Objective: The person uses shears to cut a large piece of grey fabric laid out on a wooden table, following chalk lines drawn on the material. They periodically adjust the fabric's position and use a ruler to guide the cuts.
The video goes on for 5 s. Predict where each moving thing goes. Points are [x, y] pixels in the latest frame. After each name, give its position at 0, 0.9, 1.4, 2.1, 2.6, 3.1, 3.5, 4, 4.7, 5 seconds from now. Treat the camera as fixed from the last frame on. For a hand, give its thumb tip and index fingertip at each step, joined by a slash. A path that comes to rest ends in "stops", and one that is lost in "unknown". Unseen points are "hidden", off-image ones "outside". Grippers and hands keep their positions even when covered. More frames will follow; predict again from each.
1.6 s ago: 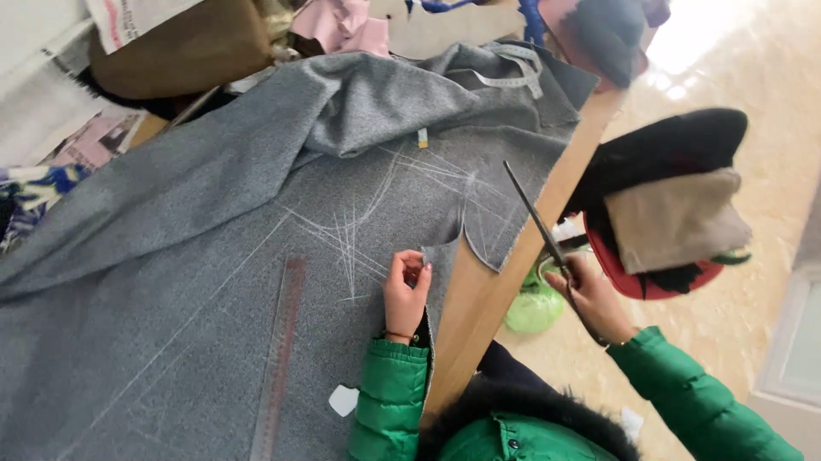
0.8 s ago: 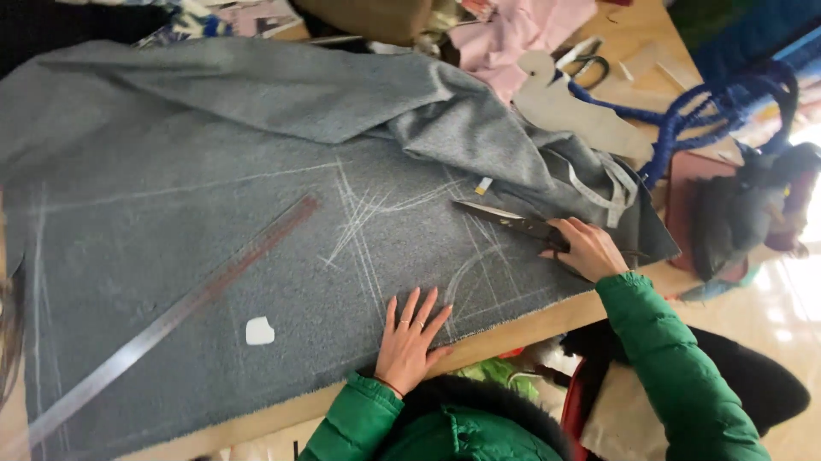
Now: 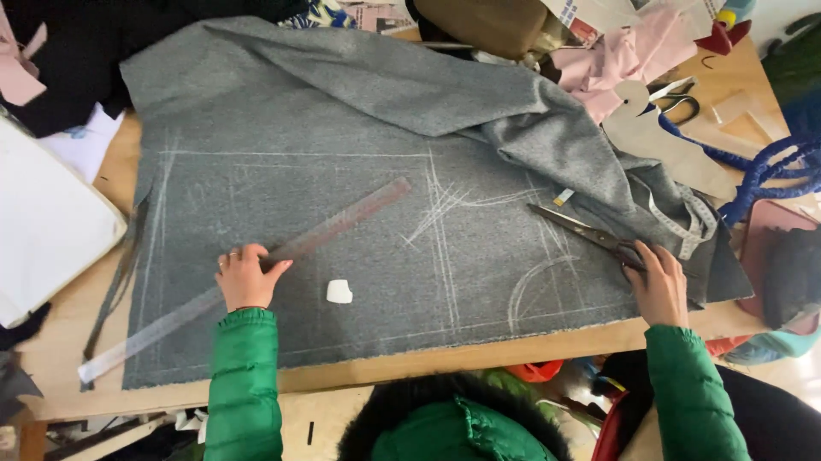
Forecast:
long clear ruler with red markings: [250, 278] [748, 421] [635, 399] [604, 391] [596, 391] stops
left hand: [289, 264]/[263, 260] [598, 384]/[617, 366] [559, 318]/[563, 271] [556, 308]/[562, 272] stops
right hand: [630, 268]/[639, 241] outside [628, 395]/[638, 371] [597, 394]/[601, 371] [591, 390]/[599, 365] [592, 384]/[597, 361] stops

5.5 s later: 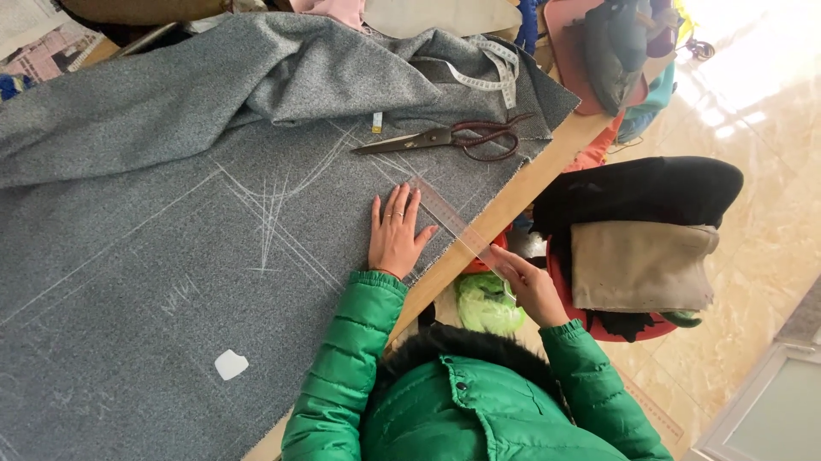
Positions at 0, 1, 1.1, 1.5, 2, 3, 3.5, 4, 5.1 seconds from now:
large tailor's shears: [437, 138] [437, 138] [437, 138] [437, 138] [437, 138] [461, 157] [494, 232] [489, 210] [482, 205]
long clear ruler with red markings: [511, 270] [533, 204] [526, 165] [402, 14] [357, 22] stops
left hand: [438, 227]/[419, 191] [425, 260]/[404, 225] [424, 276]/[403, 239] [426, 284]/[397, 250] [417, 285]/[406, 259] [371, 272]/[368, 256] [359, 264]/[366, 255] [369, 267]/[370, 253] [410, 197]/[400, 167]
right hand: [501, 269]/[493, 248] [512, 215]/[511, 180] [498, 171]/[495, 138] [351, 31]/[312, 10] [356, 59]/[324, 23] [506, 185]/[499, 155] [528, 236]/[497, 243] [514, 199]/[475, 219] [498, 207]/[475, 223]

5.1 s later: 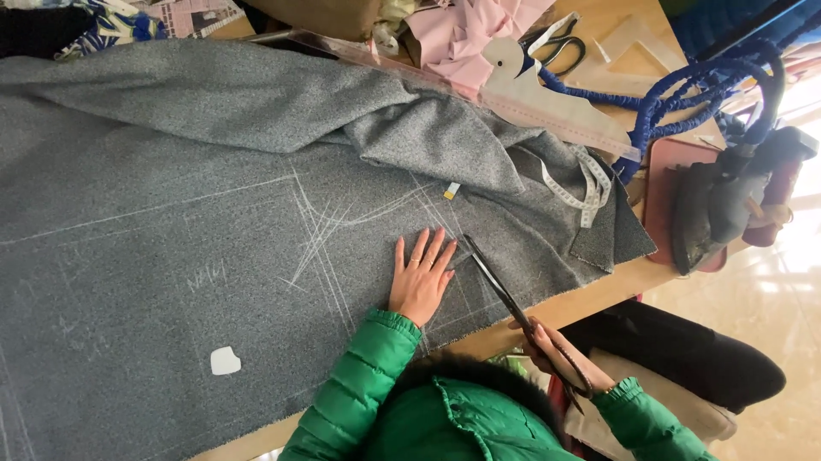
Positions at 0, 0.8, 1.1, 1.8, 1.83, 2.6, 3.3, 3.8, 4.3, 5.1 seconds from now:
large tailor's shears: [521, 318] [515, 303] [507, 290] [491, 269] [491, 269] [483, 255] [491, 262] [511, 238] [517, 159] [495, 130]
left hand: [453, 272]/[455, 240] [454, 270]/[455, 237] [454, 271]/[452, 236] [454, 270]/[448, 232] [454, 270]/[448, 232] [453, 271]/[448, 233] [455, 272]/[447, 233] [476, 245]/[441, 210] [453, 230]/[432, 204] [444, 229]/[438, 203]
right hand: [535, 328]/[505, 327] [521, 306]/[521, 336] [509, 295]/[512, 323] [493, 269]/[495, 297] [493, 269]/[495, 297] [481, 255]/[485, 285] [497, 257]/[493, 287] [528, 239]/[540, 275] [542, 161]/[527, 175] [519, 132]/[497, 147]

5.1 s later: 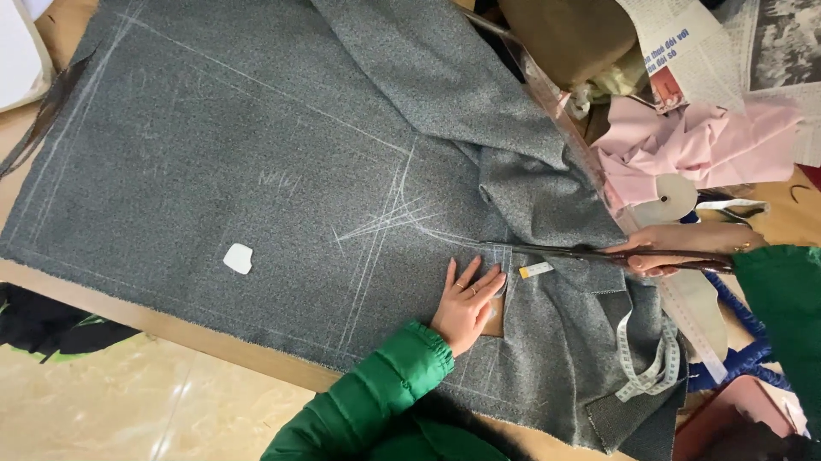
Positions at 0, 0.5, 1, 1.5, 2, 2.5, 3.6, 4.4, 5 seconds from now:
large tailor's shears: [605, 255] [604, 259] [598, 262] [597, 264] [580, 264] [559, 266] [520, 269] [479, 280] [443, 278]
left hand: [489, 298]/[503, 275] [489, 299]/[504, 276] [488, 297]/[504, 275] [488, 297]/[505, 275] [488, 297]/[505, 278] [486, 297]/[504, 280] [472, 307]/[498, 291] [408, 319]/[428, 309] [363, 317]/[364, 307]
right hand: [626, 274]/[592, 265] [619, 274]/[606, 284] [607, 274]/[611, 288] [613, 275]/[612, 289] [584, 274]/[591, 286] [566, 279]/[572, 289] [502, 280]/[519, 264] [472, 291]/[493, 311] [433, 287]/[446, 313]

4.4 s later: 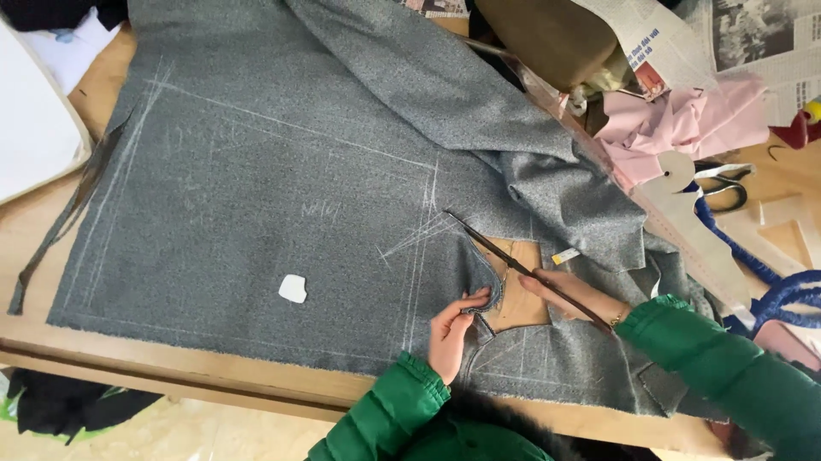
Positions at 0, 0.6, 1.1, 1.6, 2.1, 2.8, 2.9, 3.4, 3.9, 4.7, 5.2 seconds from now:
large tailor's shears: [523, 269] [493, 271] [473, 274] [445, 261] [434, 238] [434, 229] [435, 229] [434, 229] [432, 229] [475, 237] [508, 194]
large grey fabric with chalk lines: [381, 177] [380, 184] [380, 183] [380, 185] [379, 182] [376, 183] [376, 183] [376, 182] [376, 182] [359, 178] [381, 177]
left hand: [469, 314]/[487, 301] [419, 323]/[418, 314] [381, 318]/[375, 307] [360, 314]/[359, 296] [349, 311]/[349, 295] [351, 312]/[351, 296] [351, 313]/[351, 297] [350, 311]/[352, 295] [352, 311]/[353, 295] [415, 318]/[434, 304] [449, 223]/[429, 183]
right hand: [521, 280]/[541, 296] [487, 280]/[501, 304] [476, 290]/[474, 304] [442, 260]/[442, 295] [434, 238]/[425, 273] [433, 233]/[427, 269] [431, 233]/[430, 268] [432, 232]/[430, 272] [432, 232]/[429, 271] [482, 233]/[461, 247] [510, 185]/[511, 217]

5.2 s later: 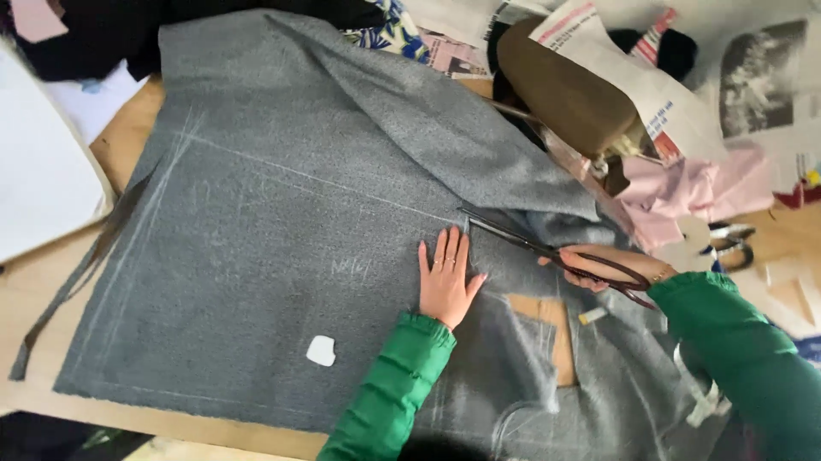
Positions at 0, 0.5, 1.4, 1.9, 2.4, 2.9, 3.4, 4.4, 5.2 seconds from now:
large tailor's shears: [552, 254] [546, 232] [528, 221] [506, 213] [497, 208] [471, 202] [449, 195] [407, 183] [371, 169]
right hand: [557, 247]/[553, 275] [560, 239]/[543, 253] [538, 230]/[527, 239] [510, 225]/[506, 233] [494, 210]/[492, 213] [466, 203]/[480, 220] [450, 203]/[452, 191] [407, 191]/[423, 195] [362, 176]/[390, 181]

